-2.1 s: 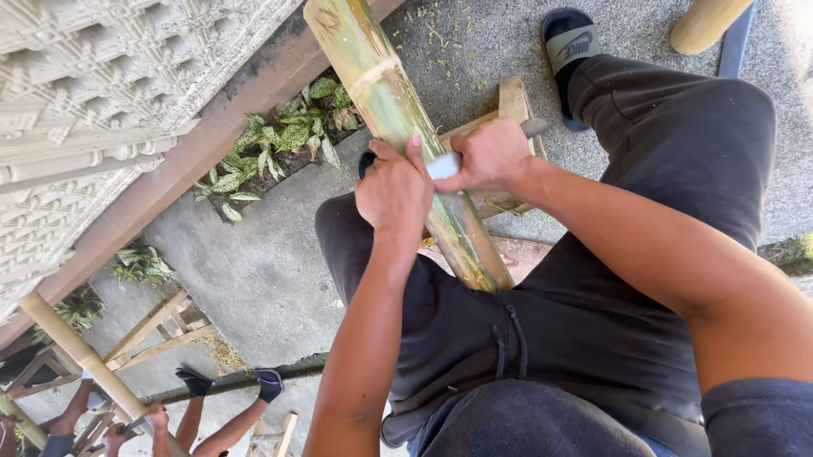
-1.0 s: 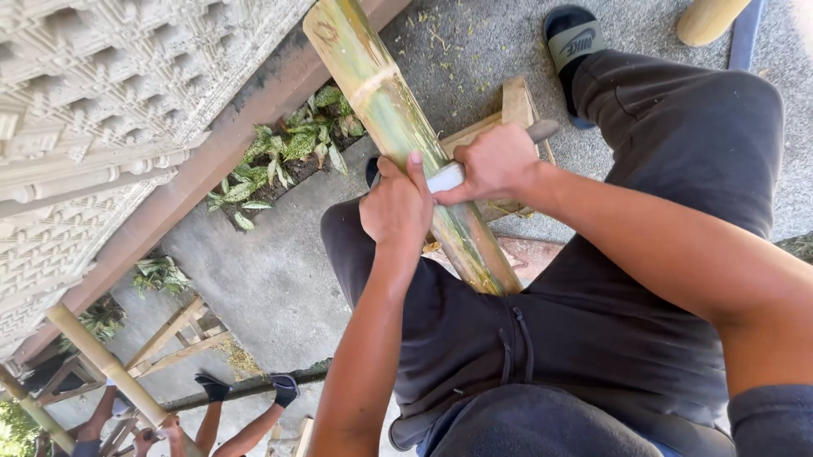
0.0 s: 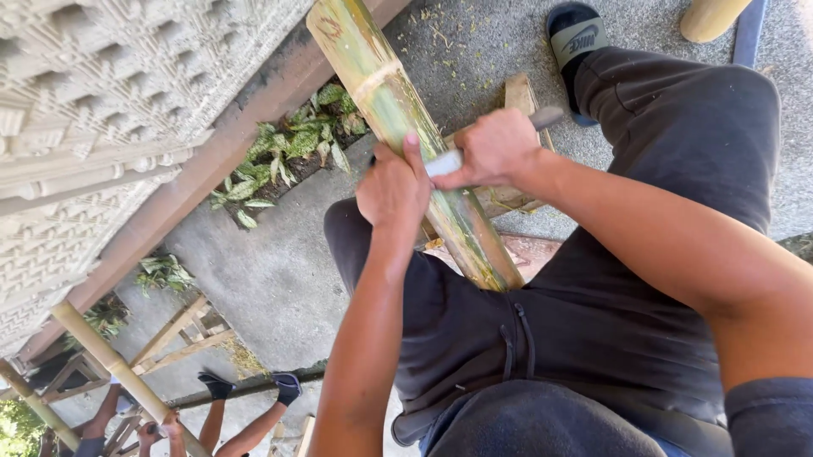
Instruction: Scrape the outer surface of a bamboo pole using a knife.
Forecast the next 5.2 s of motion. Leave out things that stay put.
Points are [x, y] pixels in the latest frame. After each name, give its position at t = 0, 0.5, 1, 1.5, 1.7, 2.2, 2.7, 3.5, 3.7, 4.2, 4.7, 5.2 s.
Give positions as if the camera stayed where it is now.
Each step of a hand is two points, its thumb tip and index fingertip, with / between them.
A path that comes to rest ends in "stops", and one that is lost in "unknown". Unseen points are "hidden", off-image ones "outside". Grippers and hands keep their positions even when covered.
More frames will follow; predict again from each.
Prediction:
knife with wooden handle: [475, 150] [474, 146] [456, 129] [445, 92] [455, 111] [474, 143] [476, 159] [473, 143] [468, 138] [469, 142] [464, 142] [455, 122]
green and tan bamboo pole: [406, 135] [408, 137] [403, 138] [412, 141] [416, 143] [408, 138] [404, 145] [408, 135] [408, 138] [406, 141] [403, 150] [408, 151]
left hand: [409, 131]/[387, 157] [406, 129]/[386, 156] [386, 108]/[372, 140] [375, 61]/[352, 90] [388, 81]/[337, 84] [407, 123]/[368, 134] [414, 146]/[366, 153] [414, 125]/[360, 127] [403, 117]/[367, 134] [402, 116]/[370, 139] [393, 120]/[365, 139] [386, 101]/[347, 123]
right hand: [433, 184]/[476, 155] [431, 184]/[476, 153] [412, 166]/[457, 134] [399, 127]/[452, 101] [411, 145]/[459, 121] [434, 179]/[474, 149] [439, 199]/[477, 165] [436, 181]/[474, 149] [429, 176]/[471, 145] [428, 174]/[471, 146] [422, 177]/[464, 145] [415, 159]/[459, 129]

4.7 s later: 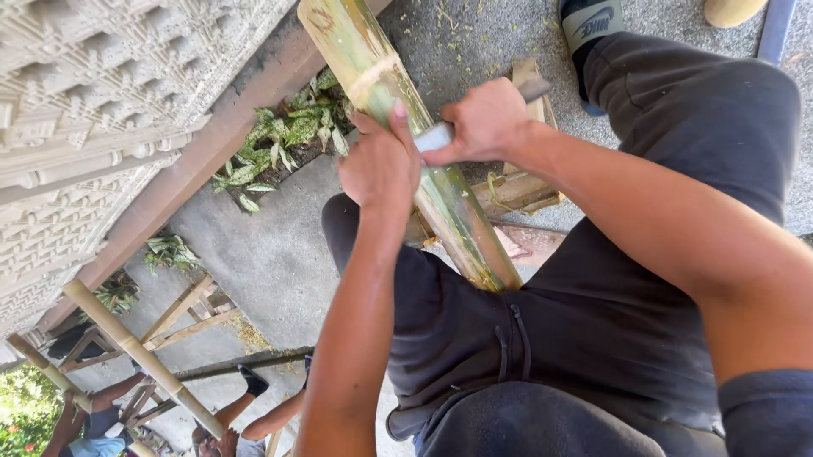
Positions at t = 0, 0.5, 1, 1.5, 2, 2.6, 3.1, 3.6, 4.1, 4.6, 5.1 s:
knife with wooden handle: [466, 123] [457, 102] [455, 93] [435, 65] [444, 86] [434, 67] [445, 76] [448, 55] [439, 63] [440, 51] [438, 51]
green and tan bamboo pole: [403, 131] [407, 132] [412, 130] [412, 134] [413, 136] [414, 137] [418, 132] [421, 127] [416, 133] stops
left hand: [391, 98]/[363, 119] [385, 77]/[345, 101] [382, 67]/[360, 111] [359, 51]/[363, 109] [369, 55]/[359, 107] [355, 36]/[358, 94] [372, 36]/[368, 95] [369, 26]/[370, 86] [363, 24]/[362, 76] [366, 19]/[366, 75] [360, 7]/[355, 60]
right hand: [421, 160]/[467, 127] [414, 140]/[462, 110] [412, 136]/[460, 102] [392, 112]/[436, 77] [400, 123]/[448, 92] [391, 106]/[434, 69] [401, 108]/[447, 80] [400, 96]/[440, 61] [396, 98]/[440, 69] [398, 92]/[438, 58] [394, 89]/[435, 53]

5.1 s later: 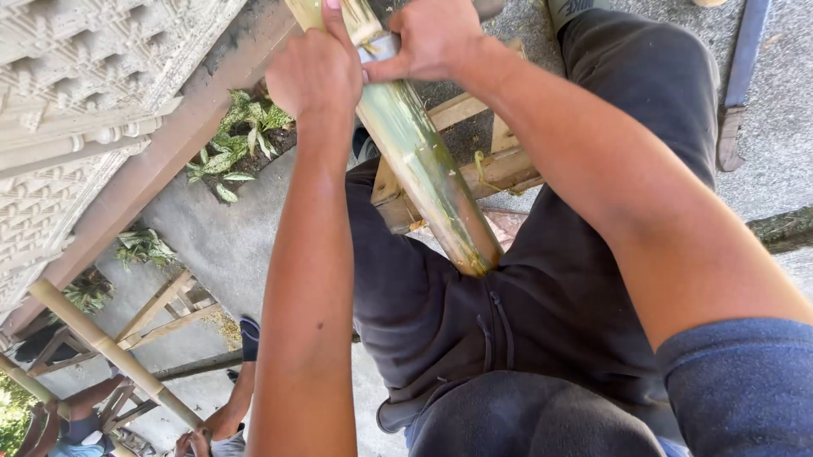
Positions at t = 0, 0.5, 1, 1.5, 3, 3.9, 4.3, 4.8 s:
knife with wooden handle: [412, 37] [411, 28] [408, 51] [493, 46] [446, 113] [403, 213] stops
green and tan bamboo pole: [398, 124] [409, 121] [402, 131] [392, 144] [379, 121] [376, 131] stops
right hand: [366, 76]/[409, 40] [359, 61]/[402, 37] [356, 61]/[410, 55] [448, 29]/[466, 61] [422, 126]/[459, 104] [385, 234]/[417, 202] [391, 238]/[424, 204] [397, 235]/[429, 202]

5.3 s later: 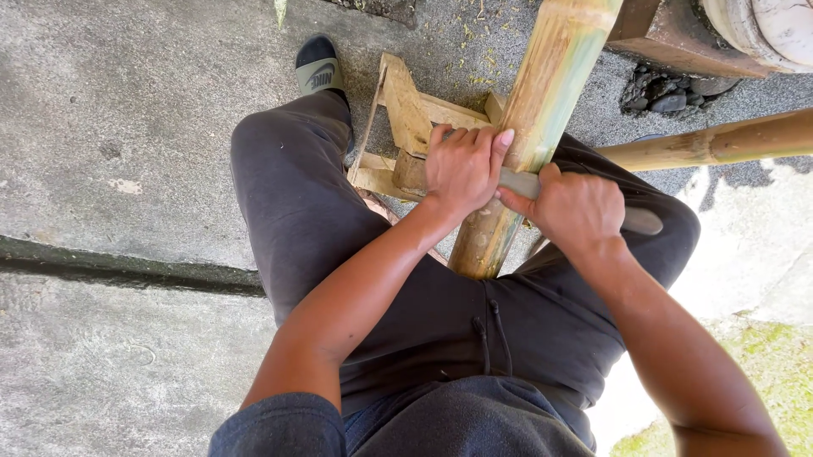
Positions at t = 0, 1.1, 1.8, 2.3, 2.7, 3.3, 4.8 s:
knife with wooden handle: [549, 192] [553, 192] [552, 192] [551, 189] [556, 173] [554, 163] [580, 85]
green and tan bamboo pole: [535, 124] [535, 140] [535, 145] [532, 145] [530, 152] [522, 156] [513, 150]
left hand: [507, 134]/[493, 141] [513, 132]/[492, 155] [516, 131]/[491, 160] [517, 122]/[496, 145] [517, 107]/[493, 143] [518, 96]/[496, 127] [528, 37]/[509, 60]
right hand: [500, 198]/[554, 196] [502, 196]/[557, 197] [503, 198]/[559, 199] [504, 189]/[559, 191] [506, 180]/[564, 181] [506, 166]/[564, 166] [527, 97]/[580, 88]

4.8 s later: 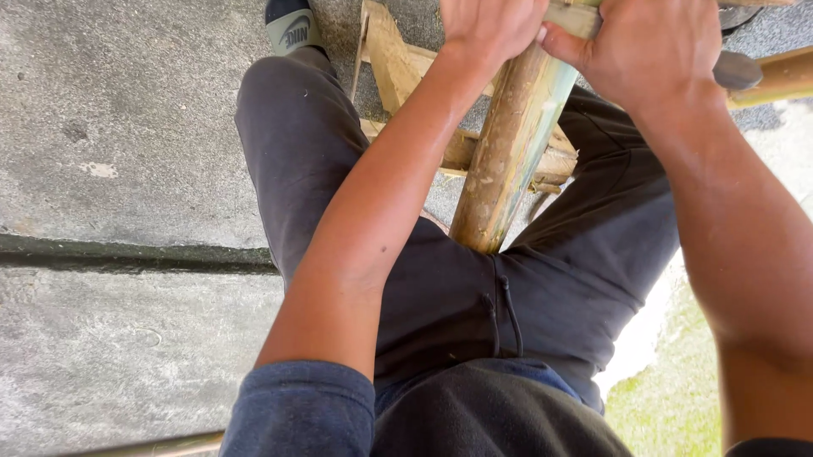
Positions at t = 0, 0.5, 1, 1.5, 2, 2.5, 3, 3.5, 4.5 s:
knife with wooden handle: [607, 32] [608, 27] [618, 0] [543, 197] [540, 213] [541, 211] [541, 209] [546, 203] [551, 191]
green and tan bamboo pole: [522, 114] [525, 116] [529, 104] [533, 108] [533, 117] [534, 126] stops
left hand: outside/[521, 9] outside outside [500, 138]/[471, 128] [501, 171]/[482, 143] [504, 164]/[479, 165] [508, 161]/[481, 166] [504, 152]/[480, 162] [508, 139]/[487, 145]
right hand: [549, 48]/[609, 34] [562, 50]/[622, 30] [565, 22]/[627, 2] [495, 202]/[551, 191] [489, 215]/[543, 208] [492, 212]/[547, 209] [493, 211]/[547, 209] [492, 207]/[549, 205] [496, 197]/[557, 194]

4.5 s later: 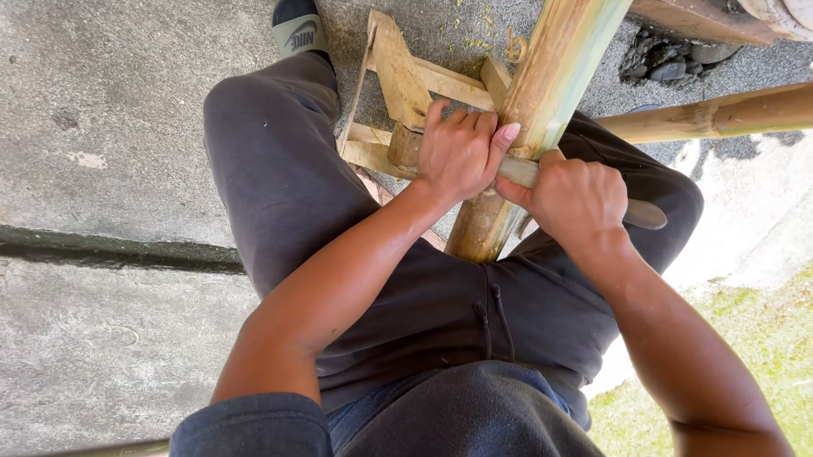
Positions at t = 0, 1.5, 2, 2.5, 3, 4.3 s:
knife with wooden handle: [550, 182] [563, 136] [576, 106] [588, 91] [603, 40] [546, 193]
green and tan bamboo pole: [536, 119] [528, 125] [519, 129] [524, 126] hidden [539, 111]
left hand: [512, 126]/[489, 132] [528, 66]/[502, 100] [543, 31]/[511, 66] outside/[527, 28] unknown
right hand: [496, 184]/[555, 185] [507, 143]/[574, 149] [516, 115]/[590, 125] [531, 88]/[604, 89] [537, 43]/[618, 40] [493, 195]/[552, 182]

